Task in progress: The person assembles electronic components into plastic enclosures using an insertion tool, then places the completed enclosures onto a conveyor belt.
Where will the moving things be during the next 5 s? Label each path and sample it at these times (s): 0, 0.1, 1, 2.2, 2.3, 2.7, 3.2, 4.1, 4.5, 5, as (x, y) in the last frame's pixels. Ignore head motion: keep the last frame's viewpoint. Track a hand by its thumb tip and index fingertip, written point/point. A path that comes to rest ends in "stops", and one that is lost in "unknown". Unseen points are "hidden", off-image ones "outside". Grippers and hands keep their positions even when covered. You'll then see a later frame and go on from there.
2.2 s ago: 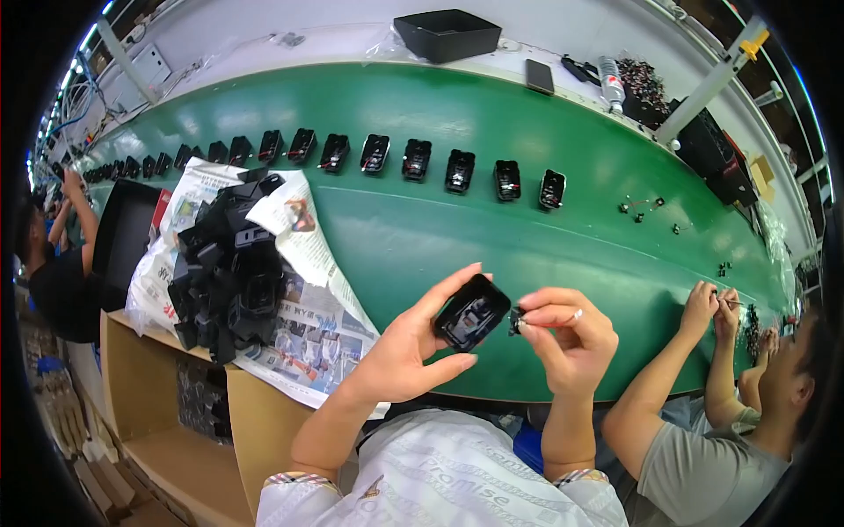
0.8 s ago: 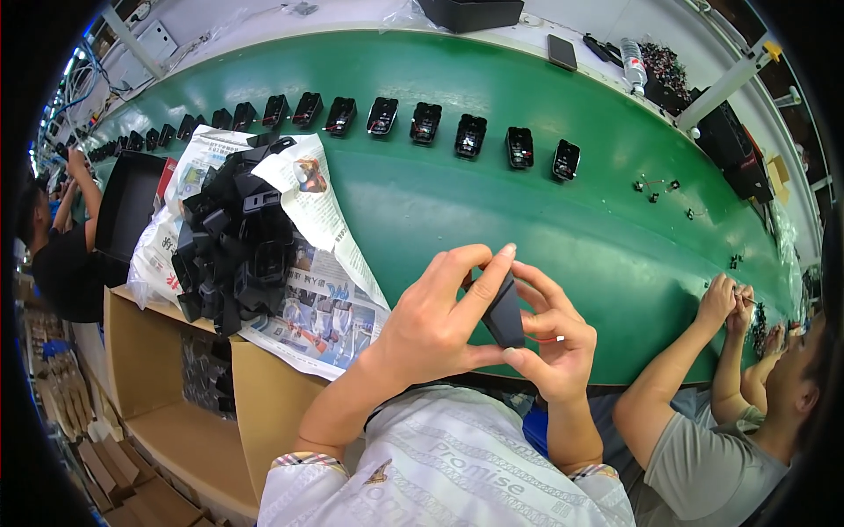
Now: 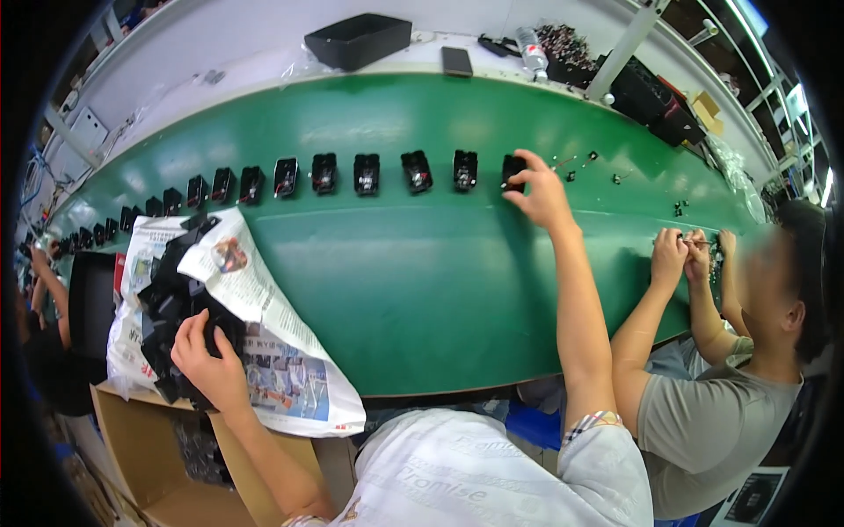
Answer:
black plastic enclosure: hidden hidden (285, 286) (442, 295) (445, 296) (449, 295) (462, 297) (465, 298) (469, 295) (474, 293)
small wired electronic component: hidden hidden (554, 168) (451, 313) (457, 314) (469, 306) (489, 311) (480, 310) (486, 309) hidden
left hand: (214, 332)/(202, 315) (240, 333)/(218, 307) (267, 311)/(264, 294) (420, 293)/(430, 252) (421, 294)/(432, 254) (425, 292)/(437, 252) (438, 294)/(448, 251) (440, 293)/(455, 260) (450, 293)/(456, 256) (472, 288)/(460, 264)
right hand: (508, 196)/(513, 184) (507, 198)/(510, 184) (551, 168)/(555, 168) (464, 319)/(466, 306) (473, 319)/(469, 308) (479, 312)/(485, 309) (487, 317)/(503, 317) (469, 314)/(489, 306) (480, 320)/(474, 303) (493, 333)/(485, 312)

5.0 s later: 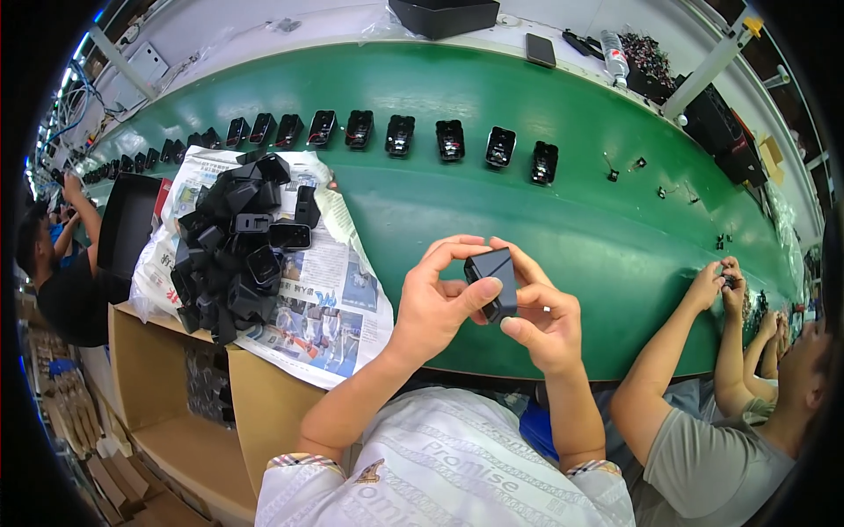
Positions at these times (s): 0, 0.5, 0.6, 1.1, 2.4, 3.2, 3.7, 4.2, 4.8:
black plastic enclosure: (492, 283) (514, 244) (596, 173) (587, 162) stops
black plastic enclosure: hidden hidden hidden hidden (487, 305) (514, 302) (588, 244) (559, 268) (582, 253)
small wired electronic component: (612, 174) (612, 174) (612, 174) (612, 174) (522, 314) (529, 333) hidden hidden hidden
left hand: (492, 278)/(487, 251) (444, 277)/(432, 232) (356, 250)/(344, 214) (310, 252)/(304, 216) (490, 368)/(488, 258) (499, 295)/(510, 243) (360, 186)/(347, 168) (543, 305)/(551, 247) (517, 292)/(504, 227)
right hand: (501, 328)/(499, 305) (526, 268)/(530, 241) (573, 207)/(584, 192) (604, 179)/(610, 167) (522, 325)/(536, 314) (506, 359)/(513, 320) (617, 258)/(548, 227) (580, 267)/(530, 260) (598, 279)/(580, 249)

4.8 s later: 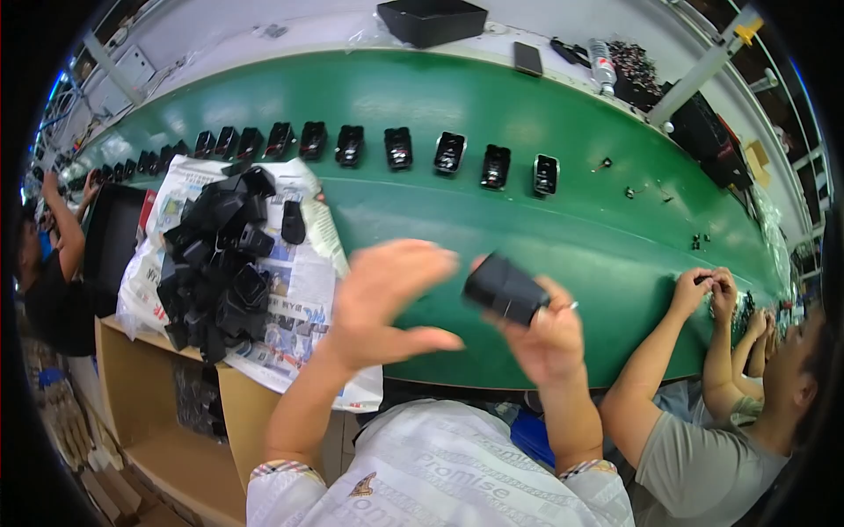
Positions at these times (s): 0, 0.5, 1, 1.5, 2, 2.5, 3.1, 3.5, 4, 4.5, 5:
black plastic enclosure: (505, 290) (588, 187) (592, 177) stops
black plastic enclosure: hidden (305, 223) (315, 228) (463, 258) (495, 304) (498, 297) (522, 304) (586, 269) (620, 192) (619, 182) (619, 182)
black plastic enclosure: hidden hidden hidden hidden hidden hidden hidden hidden (272, 281) (307, 270) (500, 297)
small wired electronic component: (607, 162) (607, 162) (615, 168) (581, 180) (516, 320) (504, 316) (528, 326) hidden hidden hidden hidden
small wired electronic component: (629, 192) (629, 192) (629, 192) (629, 192) (629, 192) (629, 192) (629, 192) (629, 192) (629, 192) (629, 192) (647, 194)
left hand: (445, 323)/(429, 264) (303, 249)/(285, 216) (316, 239)/(295, 212) (428, 276)/(438, 213) (472, 307)/(483, 239) (476, 304)/(484, 243) (504, 307)/(500, 254) (362, 293)/(348, 262) (293, 304)/(277, 275) (323, 297)/(317, 269) (508, 329)/(485, 270)
right hand: (538, 308)/(525, 275) (578, 209)/(584, 194) (614, 171)/(607, 158) (589, 192)/(587, 187) (519, 317)/(530, 312) (508, 320)/(519, 315) (506, 342)/(519, 313) (607, 285)/(548, 244) (606, 209)/(613, 198) (640, 190)/(649, 188) (646, 193)/(644, 196)

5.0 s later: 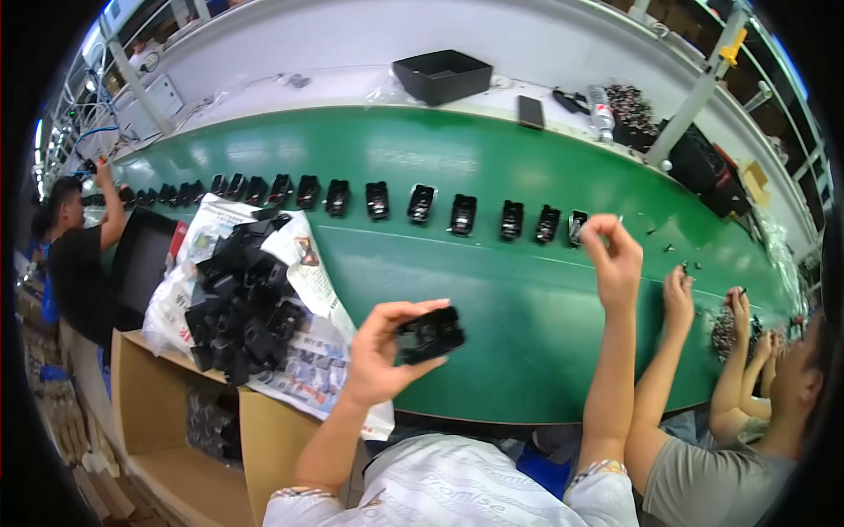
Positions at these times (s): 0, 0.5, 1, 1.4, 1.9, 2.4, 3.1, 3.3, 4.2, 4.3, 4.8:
black plastic enclosure: (430, 333) (442, 335) (465, 334) (469, 343) (476, 356) (591, 227) (589, 219) stops
black plastic enclosure: hidden hidden hidden hidden hidden (282, 329) (258, 338) (291, 341) (429, 435) (435, 425) (462, 409)
small wired electronic component: (584, 235) (442, 351) hidden hidden hidden hidden hidden hidden hidden hidden hidden
small wired electronic component: hidden hidden hidden hidden hidden hidden (639, 219) (640, 235) (597, 273) (510, 386) (506, 408)
left hand: (438, 361)/(413, 311) (454, 346)/(423, 324) (459, 347)/(471, 315) (462, 358)/(480, 322) (467, 370)/(486, 331) (279, 341)/(267, 313) (252, 324)/(249, 317) (261, 328)/(278, 322) (511, 364)/(513, 380) (523, 375)/(526, 383) (502, 393)/(510, 393)
right hand: (582, 234)/(582, 237) (452, 351)/(460, 347) (475, 372)/(475, 352) (498, 359)/(475, 342) (501, 370)/(476, 354) (591, 247)/(592, 235) (640, 225)/(645, 220) (642, 233)/(645, 228) (607, 268)/(604, 258) (519, 370)/(514, 363) (488, 432)/(483, 423)

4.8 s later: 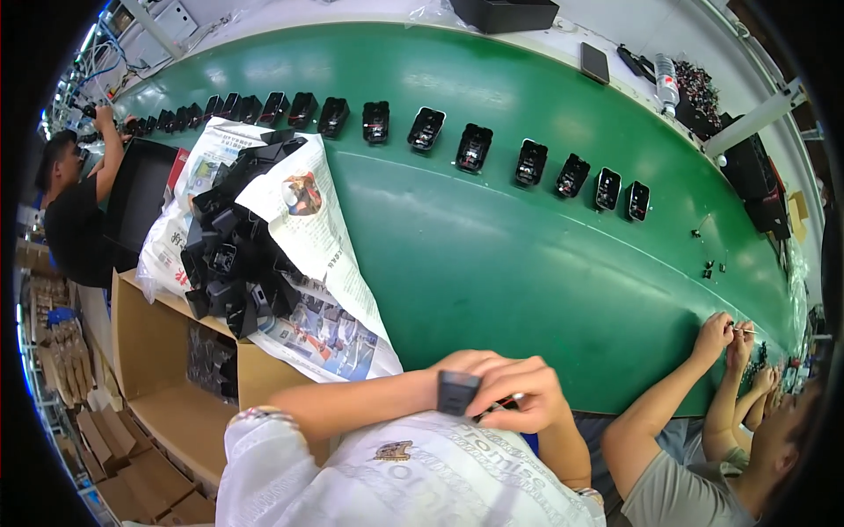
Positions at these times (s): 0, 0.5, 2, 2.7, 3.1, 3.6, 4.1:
black plastic enclosure: (458, 393) (481, 334) (485, 336) (482, 333) (481, 330) (485, 330) (488, 324)
small wired electronic component: (506, 402) (526, 382) (507, 363) (490, 355) (491, 350) (494, 352) (494, 345)
left hand: (504, 373)/(513, 373) (467, 303)/(498, 305) (466, 331)/(499, 298) (465, 333)/(499, 290) (470, 337)/(496, 288) (468, 325)/(502, 292) (475, 312)/(504, 286)
right hand: (481, 424)/(478, 414) (508, 393)/(536, 384) (504, 364)/(518, 365) (500, 361)/(511, 371) (494, 358)/(510, 364) (503, 357)/(506, 350) (502, 351)/(512, 345)

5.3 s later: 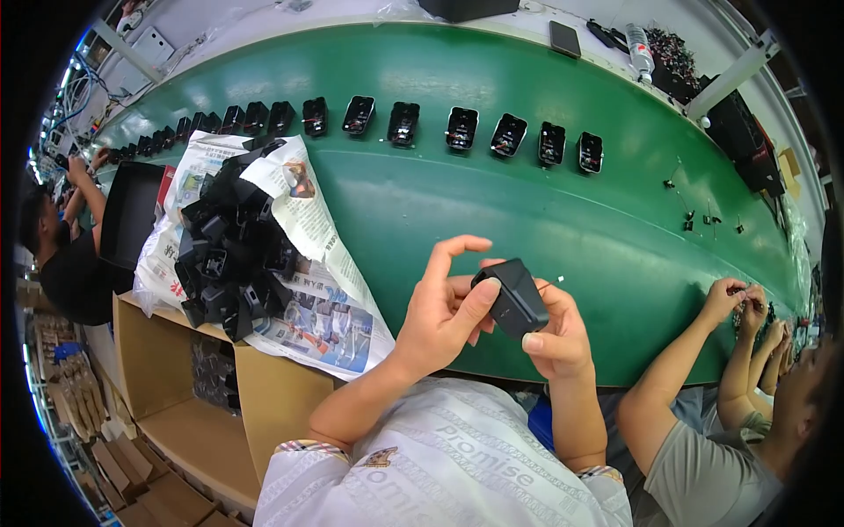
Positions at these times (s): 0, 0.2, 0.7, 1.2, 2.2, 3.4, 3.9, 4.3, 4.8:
black plastic enclosure: (512, 298) (522, 303) (645, 161) (645, 175) stops
black plastic enclosure: hidden hidden hidden (285, 263) (467, 328) (514, 307) (556, 294) (562, 277) (702, 182)
small wired electronic component: (669, 183) (669, 183) hidden hidden (672, 186) (559, 325) hidden hidden hidden
left hand: (490, 278)/(491, 255) (505, 293)/(507, 267) (259, 261)/(254, 250) (294, 275)/(286, 265) (443, 343)/(444, 268) (483, 273)/(513, 256) (537, 297)/(521, 258) (488, 314)/(445, 269) (300, 239)/(283, 208)
right hand: (528, 340)/(517, 298) (536, 348)/(511, 293) (628, 180)/(640, 171) (634, 193)/(638, 181) (668, 187)/(668, 184) (520, 333)/(524, 318) (562, 356)/(546, 304) (610, 297)/(574, 251) (694, 193)/(702, 185)

